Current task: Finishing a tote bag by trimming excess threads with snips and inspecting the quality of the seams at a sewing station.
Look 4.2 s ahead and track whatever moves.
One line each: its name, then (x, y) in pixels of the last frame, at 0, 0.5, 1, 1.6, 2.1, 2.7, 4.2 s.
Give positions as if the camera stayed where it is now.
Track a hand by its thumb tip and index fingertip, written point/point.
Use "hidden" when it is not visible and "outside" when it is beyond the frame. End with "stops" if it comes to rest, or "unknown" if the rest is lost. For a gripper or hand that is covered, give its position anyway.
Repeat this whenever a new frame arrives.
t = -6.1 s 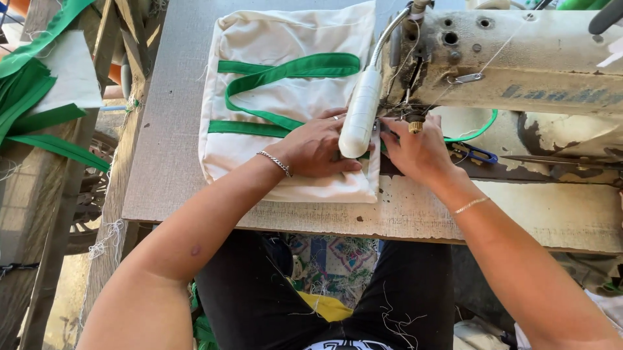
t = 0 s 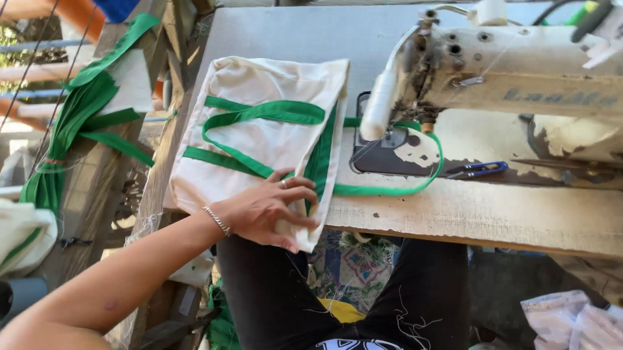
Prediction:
white tote bag with green handles: (265, 146) (253, 139) (271, 134) (225, 141) (248, 100) (102, 69) (260, 246)
left hand: (300, 251)/(316, 226) (295, 204)/(296, 202) (327, 219)/(334, 187) (288, 203)/(315, 182) (332, 143)/(350, 121) (143, 69)/(150, 54) (247, 212)/(210, 155)

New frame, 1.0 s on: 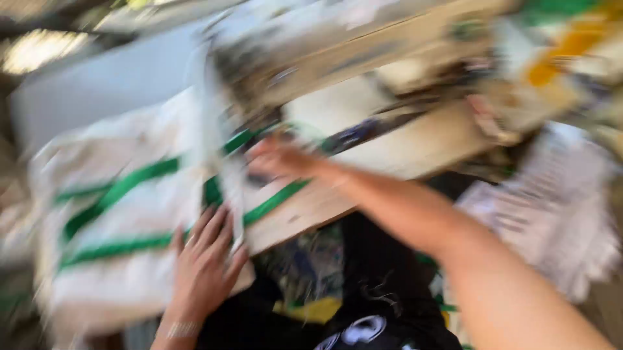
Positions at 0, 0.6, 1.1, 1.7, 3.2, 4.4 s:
white tote bag with green handles: (136, 209) (84, 245) (89, 187) outside (195, 323) outside
left hand: (246, 255)/(235, 221) (199, 263)/(214, 227) (212, 181)/(218, 150) outside (157, 302)/(78, 269) outside
right hand: (254, 181)/(249, 178) (282, 180)/(263, 164) (299, 134)/(300, 134) (249, 262)/(242, 255) (190, 224)/(194, 223) (327, 278)/(286, 239)

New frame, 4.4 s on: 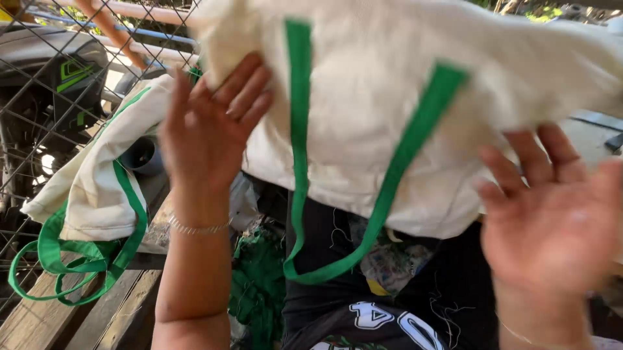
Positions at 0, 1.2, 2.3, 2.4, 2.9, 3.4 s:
white tote bag with green handles: (375, 112) outside (389, 117) (386, 118) (386, 127) (383, 136)
left hand: (182, 74)/(233, 61) (230, 10)/outside (364, 119)/(358, 115) (355, 104)/(355, 103) (362, 109)/(359, 98) (270, 49)/(256, 59)
right hand: (581, 173)/(553, 142) outside (371, 193)/(382, 154) (370, 196)/(381, 156) (373, 212)/(378, 168) (406, 126)/(412, 126)

